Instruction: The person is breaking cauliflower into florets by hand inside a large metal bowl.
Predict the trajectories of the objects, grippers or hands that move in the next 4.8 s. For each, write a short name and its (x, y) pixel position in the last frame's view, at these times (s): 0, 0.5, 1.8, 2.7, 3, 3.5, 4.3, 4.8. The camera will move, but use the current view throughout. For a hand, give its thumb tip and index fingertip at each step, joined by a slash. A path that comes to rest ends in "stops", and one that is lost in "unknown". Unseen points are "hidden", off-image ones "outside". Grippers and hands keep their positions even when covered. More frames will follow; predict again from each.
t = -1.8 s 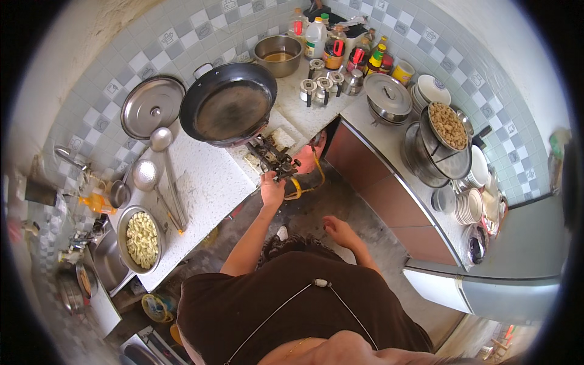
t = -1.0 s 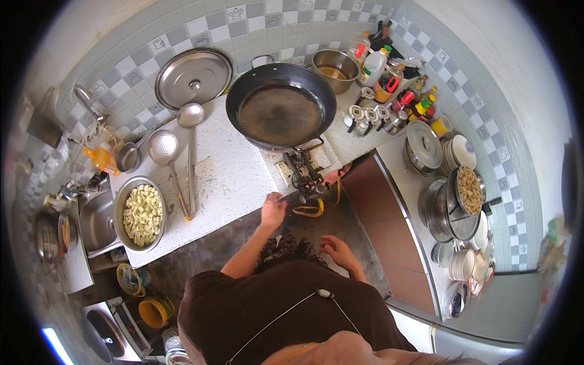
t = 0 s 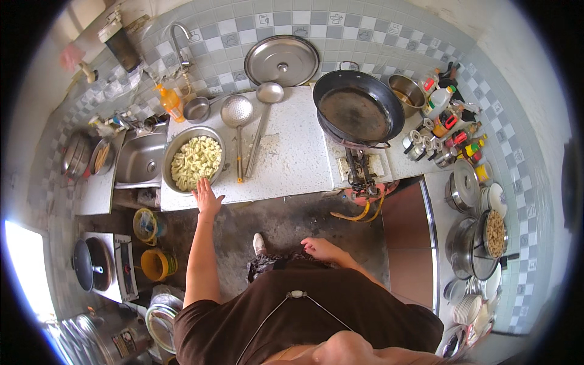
pile of cauliflower florets: (196, 162) (196, 162) (198, 162) (199, 163) (198, 163) (200, 163) (203, 163) (210, 166)
left hand: (223, 197)/(205, 178) (227, 190)/(213, 169) (211, 172)/(203, 162) (197, 168)/(200, 162) (196, 170)/(199, 165) (228, 163)/(228, 153) (199, 164)/(199, 157) (212, 154)/(210, 154)
right hand: (307, 250)/(304, 244) (247, 220)/(246, 213) (233, 174)/(231, 171) (234, 171)/(235, 171) stops

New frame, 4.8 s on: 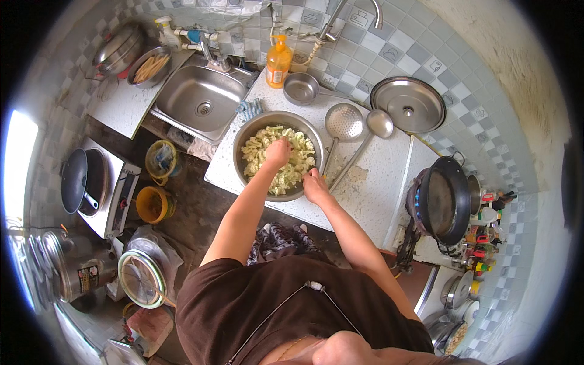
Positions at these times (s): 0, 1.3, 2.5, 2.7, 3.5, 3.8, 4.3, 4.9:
left hand: (288, 147)/(285, 145) (287, 169)/(289, 168) (288, 172)/(289, 165) (289, 174)/(288, 165) (277, 159)/(264, 142) (290, 166)/(281, 149) (294, 163)/(295, 142) (281, 159)/(284, 143)
right hand: (307, 180)/(306, 179) (295, 172)/(297, 174) (303, 171)/(305, 172) (305, 174)/(307, 174) (289, 187)/(291, 183) (295, 185)/(296, 183) stops

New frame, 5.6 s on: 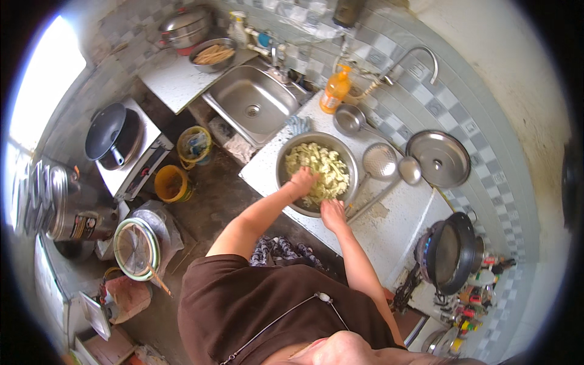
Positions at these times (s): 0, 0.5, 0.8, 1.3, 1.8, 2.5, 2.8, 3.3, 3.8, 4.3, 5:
left hand: (309, 189)/(320, 175) (325, 186)/(328, 156) (317, 184)/(326, 170) (313, 178)/(312, 153) (318, 179)/(315, 162) (311, 189)/(315, 172) (327, 182)/(329, 163) (320, 184)/(330, 167) (312, 178)/(317, 158) (314, 192)/(326, 179) (307, 190)/(315, 166)

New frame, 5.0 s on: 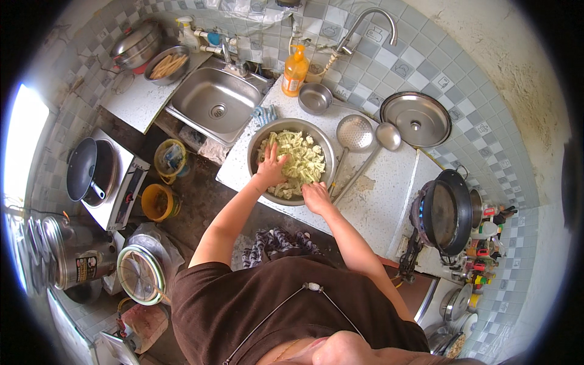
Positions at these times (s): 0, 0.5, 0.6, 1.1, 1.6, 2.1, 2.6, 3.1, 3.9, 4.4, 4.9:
single cauliflower floret: hidden hidden hidden hidden hidden hidden (280, 159) (296, 170) (304, 177) stops
left hand: (285, 179)/(287, 153) (286, 159)/(280, 145) (285, 151)/(281, 144) (279, 146)/(284, 141) (294, 195)/(296, 184) (278, 154)/(279, 158) (282, 162)/(286, 156) (288, 170)/(288, 164) (301, 182)/(302, 179) stops
right hand: (305, 191)/(306, 193) (304, 190)/(306, 193) (305, 190)/(306, 193) (305, 190)/(306, 193) (305, 189)/(307, 191) (305, 190)/(305, 192) (305, 190)/(306, 192) (312, 169)/(308, 165) (307, 177)/(307, 175) stops

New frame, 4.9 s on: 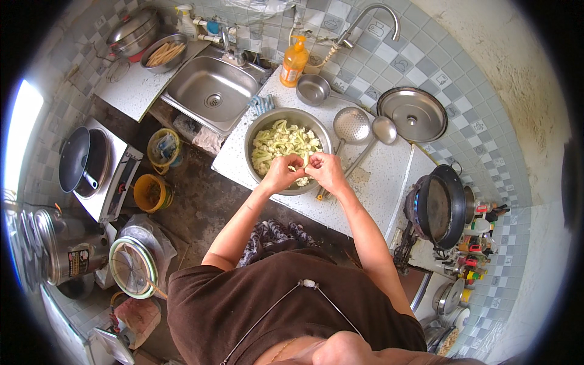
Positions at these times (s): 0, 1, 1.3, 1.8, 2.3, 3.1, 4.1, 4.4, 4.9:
left hand: (304, 170)/(302, 164) (304, 169)/(304, 168) (305, 167)/(306, 166) (305, 170)/(306, 166) (307, 166)/(308, 167) (302, 164)/(302, 161) (260, 161)/(263, 157) (262, 163)/(263, 151) (263, 154)/(267, 153)
right hand: (308, 167)/(310, 164) (310, 171)/(311, 168) (313, 170)/(314, 167) (313, 171)/(314, 168) (315, 169)/(313, 165) (311, 167)/(310, 166) (303, 176)/(306, 171) (293, 182)/(299, 178) (296, 168)/(294, 168)

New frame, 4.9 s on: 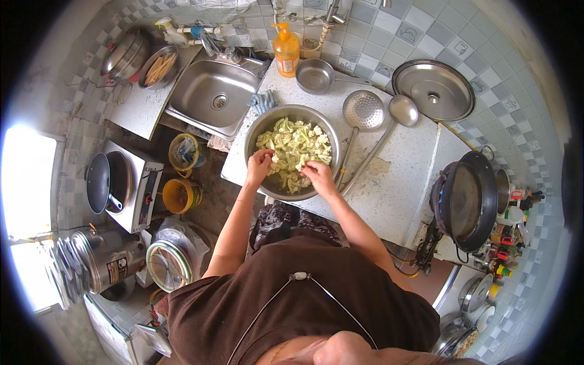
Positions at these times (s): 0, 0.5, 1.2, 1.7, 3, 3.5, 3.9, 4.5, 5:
left hand: (270, 156)/(274, 154) (287, 166)/(290, 158) (283, 167)/(283, 160) (279, 160)/(277, 142) (283, 155)/(278, 142) (291, 149)/(292, 137) (279, 146)/(280, 135) (293, 168)/(296, 150) (283, 161)/(287, 150)
right hand: (304, 169)/(302, 167) (297, 166)/(295, 164) (293, 168)/(295, 167) (313, 177)/(323, 163) (317, 161)/(321, 147) (303, 158)/(308, 145) (311, 162)/(312, 148) (313, 156)/(312, 154) (314, 156)/(314, 153)

